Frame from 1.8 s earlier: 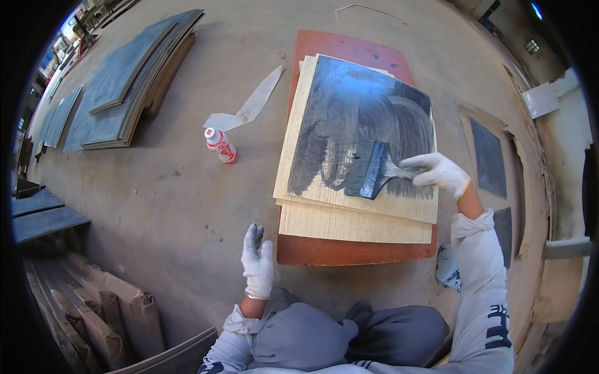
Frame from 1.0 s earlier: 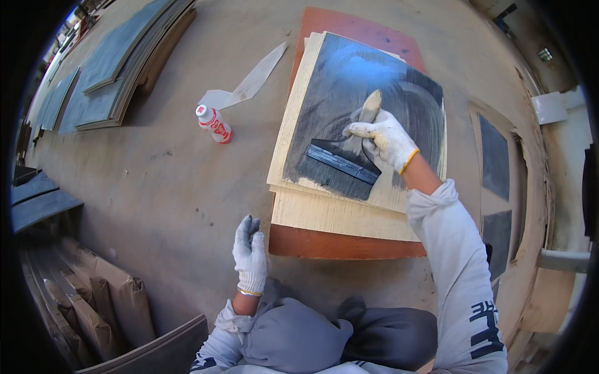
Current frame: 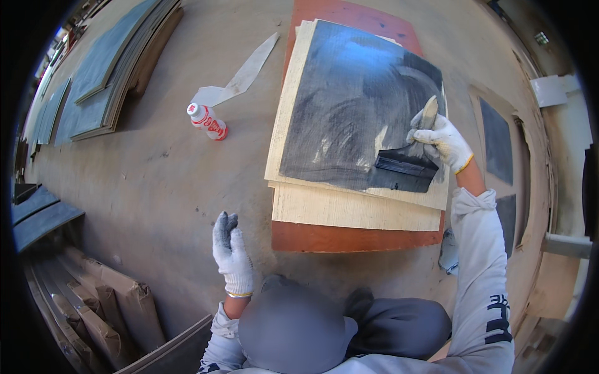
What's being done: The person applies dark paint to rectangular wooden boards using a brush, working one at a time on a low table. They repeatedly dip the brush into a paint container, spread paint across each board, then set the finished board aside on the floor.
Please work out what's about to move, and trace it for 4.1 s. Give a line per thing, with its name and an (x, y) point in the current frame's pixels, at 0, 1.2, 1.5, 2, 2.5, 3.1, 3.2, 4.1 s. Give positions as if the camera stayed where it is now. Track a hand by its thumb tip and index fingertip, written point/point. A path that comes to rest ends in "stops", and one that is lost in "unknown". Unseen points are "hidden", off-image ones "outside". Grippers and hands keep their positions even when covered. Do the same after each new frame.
wide paint brush: (412, 154) (365, 154) (385, 166) (390, 167) (419, 157) (407, 139) (400, 139) (420, 73)
left hand: (235, 231)/(223, 214) (237, 238)/(227, 220) (233, 240)/(223, 220) (250, 229)/(240, 208) (323, 188)/(345, 138) (356, 141)/(375, 116) (376, 131)/(393, 120) (406, 59)/(416, 61)
right hand: (415, 130)/(413, 121) (361, 127)/(360, 120) (385, 141)/(385, 132) (386, 141)/(385, 129) (417, 132)/(414, 123) (413, 181)/(419, 160) (434, 230)/(441, 216) (357, 291)/(356, 285)

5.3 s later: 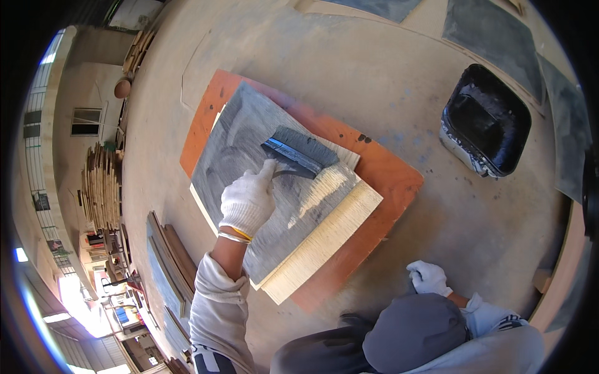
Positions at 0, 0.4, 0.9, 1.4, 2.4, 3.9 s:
wide paint brush: (290, 159) (317, 180) (313, 193) (292, 207) (263, 235) (256, 261)
left hand: (267, 184)/(273, 161) (296, 209)/(298, 188) (299, 228)/(295, 211) (292, 240)/(287, 220) (265, 261)/(261, 247) (255, 284)/(252, 268)

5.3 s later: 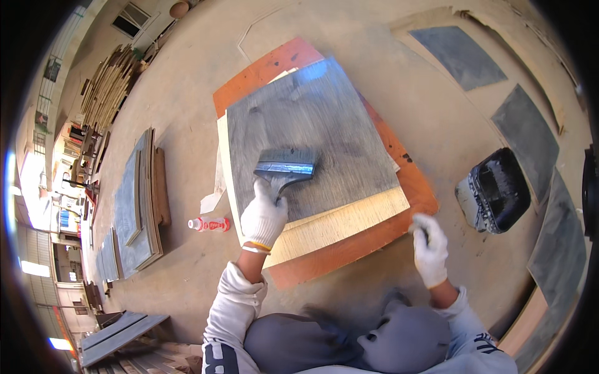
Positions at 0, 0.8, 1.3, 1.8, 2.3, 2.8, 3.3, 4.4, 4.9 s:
wide paint brush: (284, 171) (230, 228) (220, 249) (377, 142) (451, 324) (441, 339) (443, 335) (474, 315) (482, 313)
thin rectangular wooden board: (307, 142) (303, 170) (318, 192) (513, 204) (490, 350) (500, 350) (503, 349) (507, 352) (511, 354)
left hand: (278, 197)/(267, 190) (248, 254)/(248, 254) (243, 274)/(241, 276) (370, 209)/(368, 205) (429, 340)/(427, 338) (422, 366)/(420, 362) (420, 364)/(419, 364) (459, 341)/(458, 337) (467, 341)/(464, 338)
right hand: (419, 230)/(417, 218) (388, 224)/(414, 193) (423, 238)/(424, 222) (481, 330)/(482, 320) outside outside outside outside (433, 373)/outside

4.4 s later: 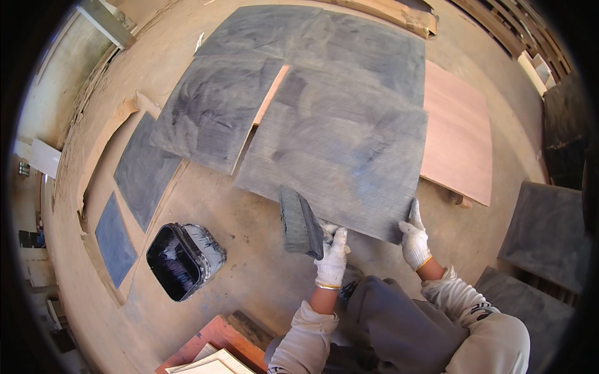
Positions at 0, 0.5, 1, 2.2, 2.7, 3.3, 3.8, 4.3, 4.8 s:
wide paint brush: (307, 227) (299, 223) (306, 217) (308, 252) (239, 288) (162, 260) (182, 246) (178, 249) (179, 238)
thin rectangular wooden board: (339, 148) (338, 143) (334, 136) (325, 145) (207, 268) stops
thin rectangular wooden board: (201, 367) (201, 367) (201, 367) (201, 367) (201, 367) (201, 367) outside outside outside
left hand: (343, 230)/(339, 231) (339, 225)/(337, 227) (343, 221)/(341, 221) (340, 258)/(337, 259) (266, 311)/(263, 310) (248, 367)/(237, 362) outside outside outside
right hand: (402, 226)/(412, 200) (398, 226)/(408, 198) (401, 216)/(410, 189) (404, 205)/(406, 179) (322, 291)/(302, 271) (188, 260)/(169, 243) (183, 239)/(182, 238) (178, 237)/(173, 235) (172, 226)/(165, 220)

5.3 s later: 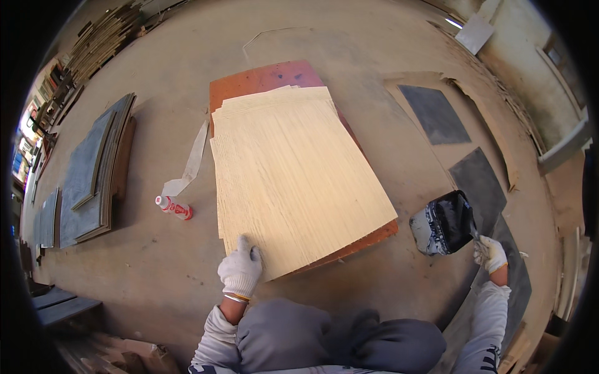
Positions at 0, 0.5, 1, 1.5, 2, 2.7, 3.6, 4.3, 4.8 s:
wide paint brush: (470, 229) (472, 216) (470, 219) (324, 189) (322, 185) (275, 148) (283, 224) (333, 149) (318, 120)
left hand: (257, 250)/(233, 237) (260, 263)/(238, 246) (257, 263)/(234, 245) (258, 261)/(238, 245) (238, 204)/(217, 191) (232, 203)/(221, 191) (225, 204)/(217, 193) (226, 197)/(218, 191) (232, 199)/(232, 205)
right hand: (482, 234)/(477, 240) (484, 239)/(474, 239) (466, 245)/(478, 233) (347, 220)/(344, 194) (352, 208)/(342, 187) (300, 162)/(296, 157) (310, 241)/(296, 224) (349, 164)/(347, 159) (330, 127)/(329, 127)

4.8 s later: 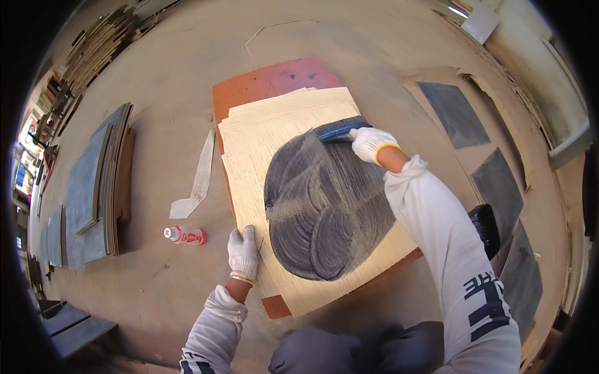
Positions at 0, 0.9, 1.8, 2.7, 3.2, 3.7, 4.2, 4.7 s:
wide paint brush: (343, 133) (261, 177) (337, 236) (370, 210) (372, 241) (383, 212) (395, 195) (404, 202)
thin rectangular wooden board: (314, 196) (313, 200) (320, 201) (305, 197) (339, 198) stops
left hand: (251, 226)/(250, 230) (252, 230)/(248, 229) (245, 226)/(246, 224) (235, 228)/(228, 222) (358, 290)/(355, 250) (361, 232)/(369, 213) (374, 203)/(381, 195) (390, 219)/(392, 208)
right hand: (357, 142)/(355, 140) (287, 178)/(285, 175) (369, 252)/(355, 236) (370, 241)/(379, 219) (364, 281)/(346, 279) (409, 304)/(393, 298) (386, 328)/(378, 322) (384, 325)/(377, 322)

